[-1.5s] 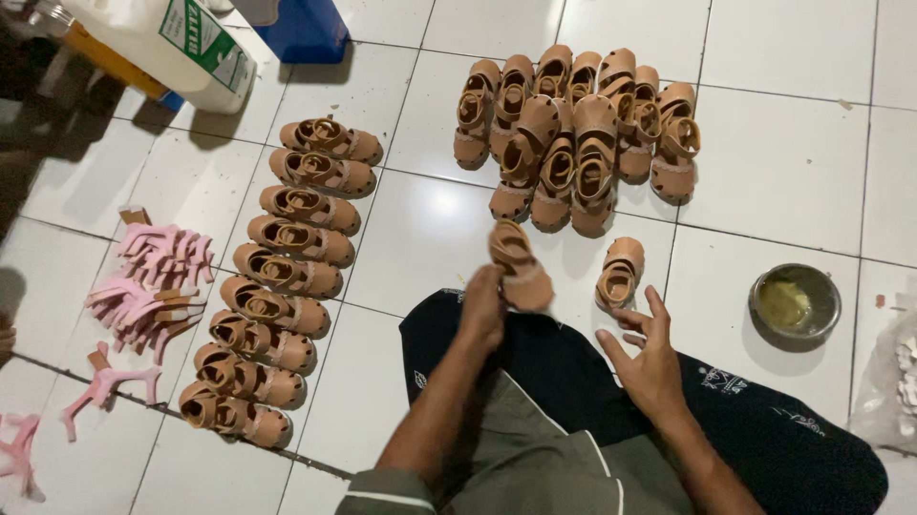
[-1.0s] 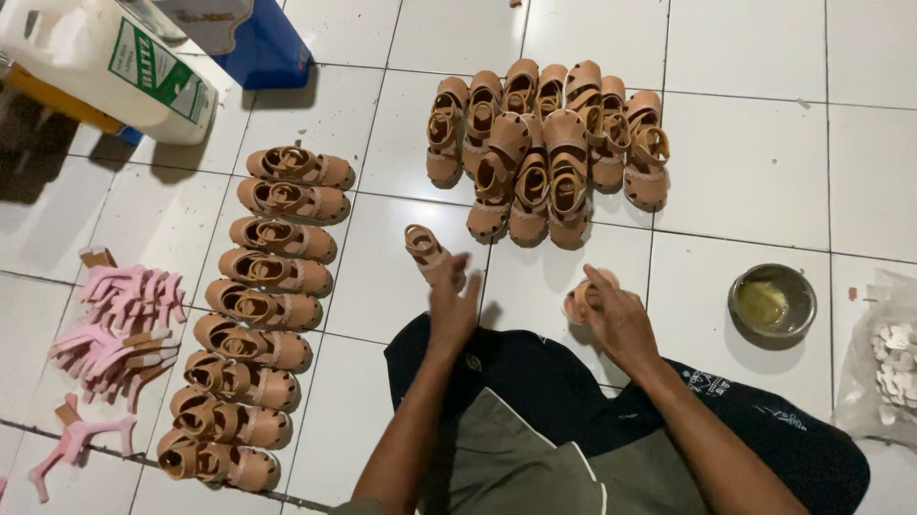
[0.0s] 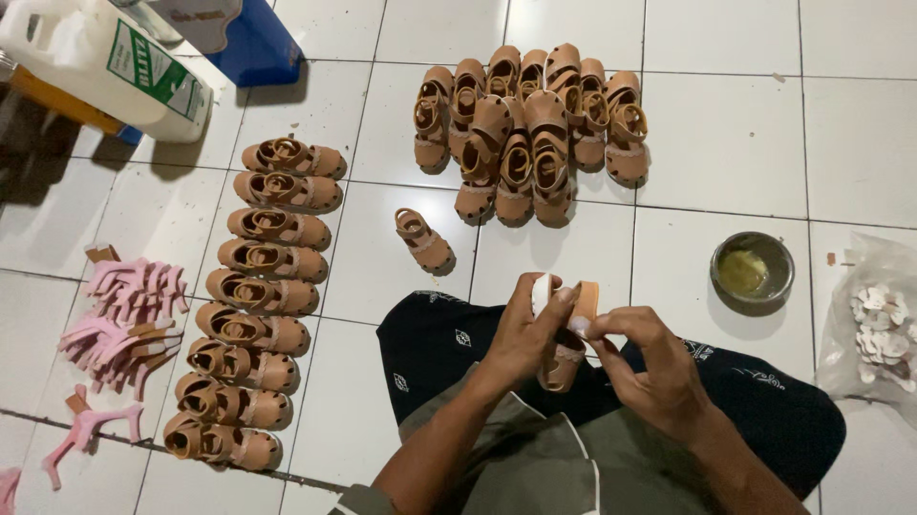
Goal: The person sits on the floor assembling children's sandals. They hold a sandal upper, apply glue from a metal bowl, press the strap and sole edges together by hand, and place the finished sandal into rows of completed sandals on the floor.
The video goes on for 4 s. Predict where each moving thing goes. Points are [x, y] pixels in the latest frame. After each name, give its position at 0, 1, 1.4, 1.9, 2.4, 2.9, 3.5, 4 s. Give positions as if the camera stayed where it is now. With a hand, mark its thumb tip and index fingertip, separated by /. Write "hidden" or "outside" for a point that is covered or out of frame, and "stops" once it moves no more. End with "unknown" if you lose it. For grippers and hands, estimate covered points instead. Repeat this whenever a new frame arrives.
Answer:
tan child's sandal: [562, 329] [579, 325] [574, 328] [571, 330] [580, 329] [584, 321] [577, 328] [541, 326]
left hand: [569, 289]/[567, 284] [584, 301]/[570, 277] [578, 292]/[570, 279] [566, 279]/[573, 284] [581, 293]/[580, 287] [590, 298]/[575, 277] [574, 310]/[572, 284] [523, 290]/[538, 284]
right hand: [595, 350]/[607, 319] [621, 352]/[644, 306] [617, 356]/[648, 305] [627, 372]/[665, 316] [633, 353]/[666, 304] [627, 343]/[660, 309] [596, 337]/[633, 278] [710, 266]/[746, 245]

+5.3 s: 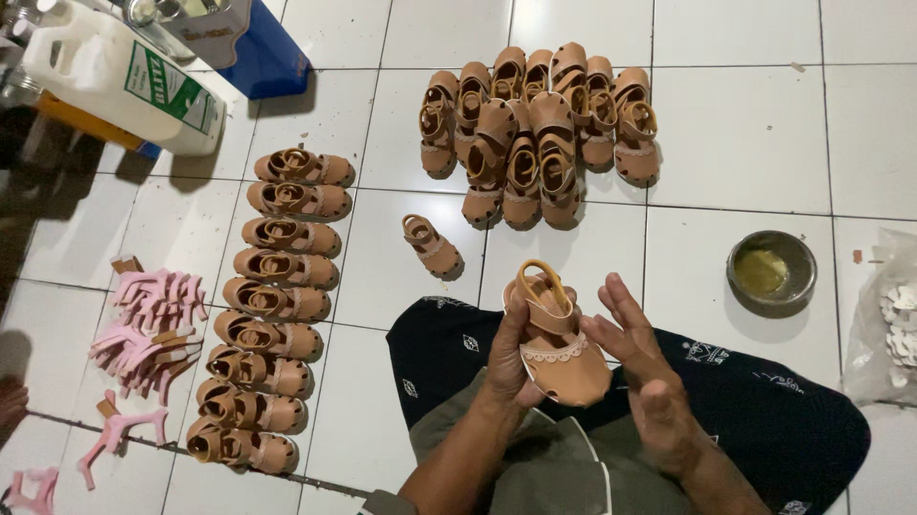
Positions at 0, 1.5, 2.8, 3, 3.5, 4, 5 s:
tan child's sandal: [431, 246] [431, 246] [466, 280] [468, 285] [485, 300] [444, 297] [199, 490]
tan child's sandal: [555, 338] [564, 325] [576, 335] [575, 341] [558, 351] [520, 342] [251, 491]
left hand: [514, 300]/[549, 280] [547, 300]/[543, 290] [411, 268]/[450, 248] [409, 279]/[447, 250] [433, 284]/[472, 258] [457, 320]/[462, 293] [207, 484]/[215, 478]
right hand: [663, 380]/[585, 323] [570, 374]/[616, 292] [574, 384]/[633, 298] [573, 392]/[627, 298] [558, 399]/[606, 310] [530, 382]/[551, 323] [508, 335]/[486, 276]

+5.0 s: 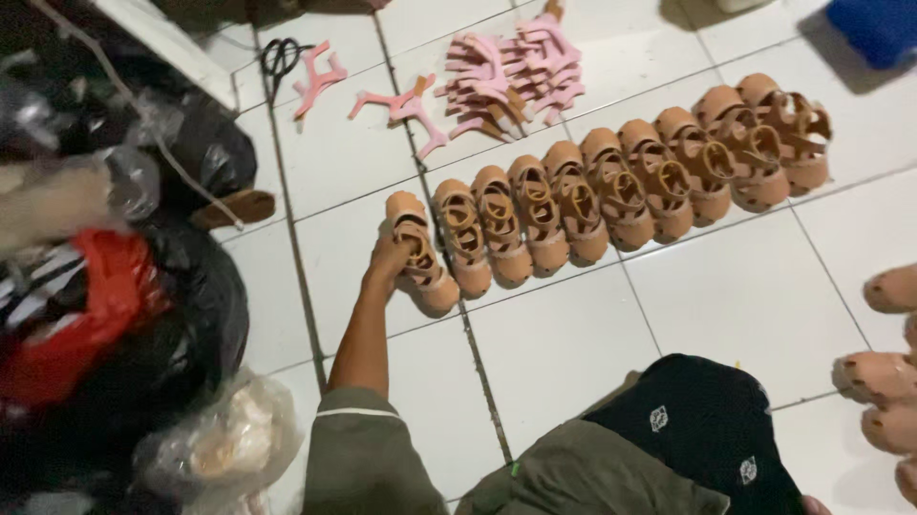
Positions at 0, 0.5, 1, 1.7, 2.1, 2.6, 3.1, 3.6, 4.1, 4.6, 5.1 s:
tan child's sandal: [410, 232] [428, 225] [428, 225] [428, 225] [428, 225] [428, 225] [428, 225] [428, 225] [428, 225] [428, 225] hidden
tan child's sandal: outside outside outside outside outside outside [839, 489] [866, 503] outside outside outside
left hand: [420, 237]/[421, 237] [423, 203]/[389, 198] [869, 483]/[866, 441] outside outside outside outside outside outside outside outside
right hand: [754, 499]/[829, 450] outside outside outside outside outside outside outside outside outside outside

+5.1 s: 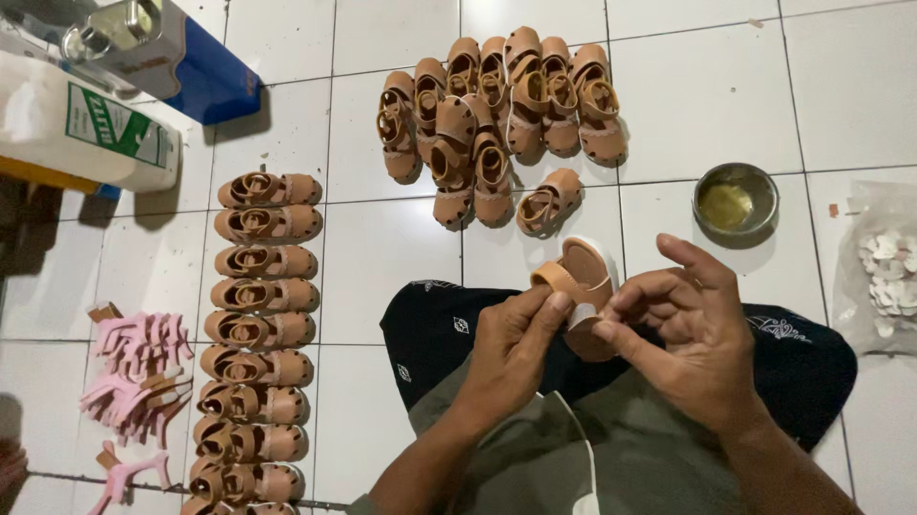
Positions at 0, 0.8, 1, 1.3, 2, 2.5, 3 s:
tan child's sandal: [583, 293] [583, 288] [572, 283] [557, 302] [515, 306] [511, 307] [507, 301]
left hand: [561, 298]/[570, 321] [579, 312]/[578, 299] [559, 290]/[563, 279] [510, 272]/[517, 228] [487, 269]/[507, 261] [470, 257]/[517, 248] [465, 254]/[513, 243]
right hand: [608, 331]/[660, 239] [611, 315]/[673, 235] [591, 329]/[648, 238] [597, 324]/[595, 264] [682, 207]/[718, 164] [684, 209]/[719, 201] [684, 206]/[720, 189]

